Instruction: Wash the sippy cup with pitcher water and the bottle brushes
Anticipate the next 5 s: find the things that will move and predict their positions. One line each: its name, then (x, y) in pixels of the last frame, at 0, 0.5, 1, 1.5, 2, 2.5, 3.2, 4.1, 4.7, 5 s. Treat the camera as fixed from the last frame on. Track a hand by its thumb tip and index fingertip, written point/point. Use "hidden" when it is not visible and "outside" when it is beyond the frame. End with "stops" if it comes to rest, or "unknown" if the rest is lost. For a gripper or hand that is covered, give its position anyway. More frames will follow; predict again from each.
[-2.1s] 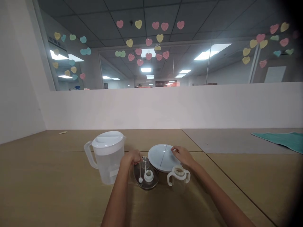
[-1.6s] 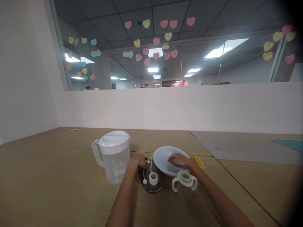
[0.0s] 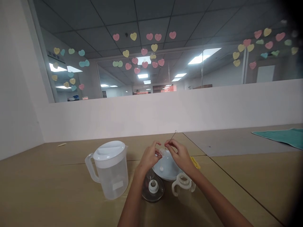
thin wire straw brush: (171, 138) (174, 142) (175, 143) (172, 145) (167, 148) (172, 141) (175, 145) (179, 140) (182, 137) (181, 138)
left hand: (161, 156)/(162, 145) (161, 152)/(163, 143) (159, 151)/(164, 143) (162, 153)/(166, 144) (161, 153)/(165, 146) (160, 156)/(166, 145) (162, 155)/(163, 140) (166, 155)/(162, 139) stops
right hand: (168, 144)/(165, 145) (171, 144)/(168, 145) (170, 145)/(167, 145) (170, 146)/(166, 147) (164, 150)/(161, 152) (169, 146)/(164, 145) (171, 148)/(166, 148) (173, 144)/(170, 144) stops

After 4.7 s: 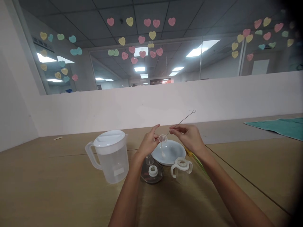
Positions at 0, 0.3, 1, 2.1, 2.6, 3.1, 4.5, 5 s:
clear spout with weighted straw: (163, 140) (165, 138) (165, 142) (167, 141) (171, 141) hidden (176, 134) (172, 145)
thin wire straw brush: (180, 122) (180, 123) (178, 125) (175, 137) (174, 138) hidden (193, 126) hidden
left hand: (163, 139)/(160, 125) (165, 139)/(161, 125) (165, 141)/(164, 128) (167, 139)/(171, 137) (171, 143)/(173, 145) (174, 143)/(176, 145) (177, 137)/(178, 136) (173, 146)/(174, 147)
right hand: (172, 129)/(170, 129) (173, 130)/(170, 130) (172, 132)/(168, 132) (170, 138)/(167, 139) (181, 126)/(182, 143) (174, 128)/(175, 141) (191, 120)/(202, 134) (171, 134)/(174, 142)

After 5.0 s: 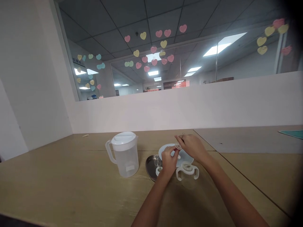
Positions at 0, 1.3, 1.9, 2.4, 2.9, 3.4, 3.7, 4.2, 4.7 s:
clear spout with weighted straw: (178, 148) (172, 156) (168, 154) (177, 148) (186, 153) (186, 151) (187, 153) (188, 171) (188, 171)
thin wire straw brush: hidden (181, 154) (172, 158) stops
white screw collar ring: (159, 171) (159, 171) hidden hidden hidden hidden hidden (161, 156) (168, 151)
left hand: (180, 150)/(181, 150) (173, 156)/(174, 156) (168, 156)/(169, 156) (174, 162)/(174, 154) (162, 167)/(167, 166) (161, 166)/(165, 166) (159, 163)/(161, 161) (159, 158)/(159, 156) (165, 156)/(165, 155)
right hand: (177, 138)/(181, 145) (183, 146)/(183, 146) (177, 142)/(175, 142) (176, 148)/(171, 145) (181, 143)/(180, 144) (181, 141)/(179, 138) (182, 143)/(181, 140) (177, 161)/(173, 149) (168, 153)/(167, 151)

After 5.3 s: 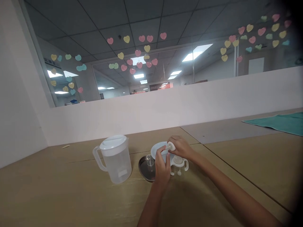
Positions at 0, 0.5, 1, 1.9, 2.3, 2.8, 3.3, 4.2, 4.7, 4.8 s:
clear spout with weighted straw: (178, 162) (178, 153) (177, 154) stops
white screw collar ring: (171, 146) (178, 157) (177, 158) stops
left hand: (168, 155)/(166, 149) (182, 168)/(171, 151) (180, 169)/(172, 154) (180, 168)/(173, 155) (179, 168)/(174, 153) (179, 170)/(170, 151) (181, 169)/(174, 156) (179, 170)/(171, 154) (151, 160)/(148, 151) (151, 162)/(148, 153)
right hand: (168, 148)/(169, 144) (174, 156)/(174, 156) unknown

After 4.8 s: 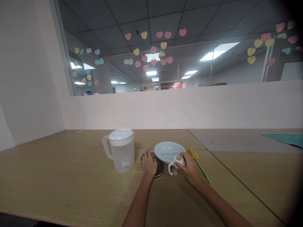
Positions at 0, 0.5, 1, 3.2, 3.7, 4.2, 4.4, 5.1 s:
clear dome cap: (150, 154) (146, 150) (178, 157) (178, 160) (176, 159) (179, 159) stops
left hand: (153, 158)/(151, 150) (151, 150)/(144, 148) (179, 163)/(177, 153) unknown
right hand: (176, 161)/(178, 157) (175, 161)/(179, 158) (176, 163)/(179, 149) (176, 163)/(175, 152) (176, 162)/(176, 151) (177, 162)/(177, 151) stops

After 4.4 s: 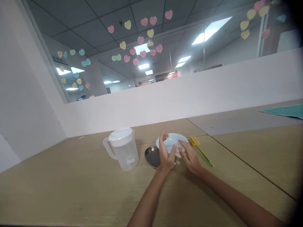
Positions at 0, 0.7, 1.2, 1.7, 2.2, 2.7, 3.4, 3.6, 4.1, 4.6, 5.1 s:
clear dome cap: (180, 149) (180, 148) (179, 147) (179, 148) (179, 148) (191, 141) (184, 143) (183, 143) (180, 145) (178, 148) (178, 149)
left hand: (176, 146)/(165, 133) (183, 157)/(177, 146) (182, 157)/(176, 145) (182, 156)/(176, 145) (182, 157)/(174, 144) (185, 160)/(176, 146) (185, 161)/(178, 147) (185, 161)/(178, 147) (185, 161)/(178, 147) (183, 160)/(178, 147) (184, 161)/(174, 144)
right hand: (181, 151)/(179, 141) (181, 152)/(179, 143) (180, 151)/(178, 142) (180, 152)/(178, 142) (180, 151)/(180, 142) (189, 142)/(188, 135) (182, 145)/(184, 135) (183, 145)/(182, 137) (185, 143)/(180, 138) (176, 153)/(176, 147) (183, 152)/(177, 138)

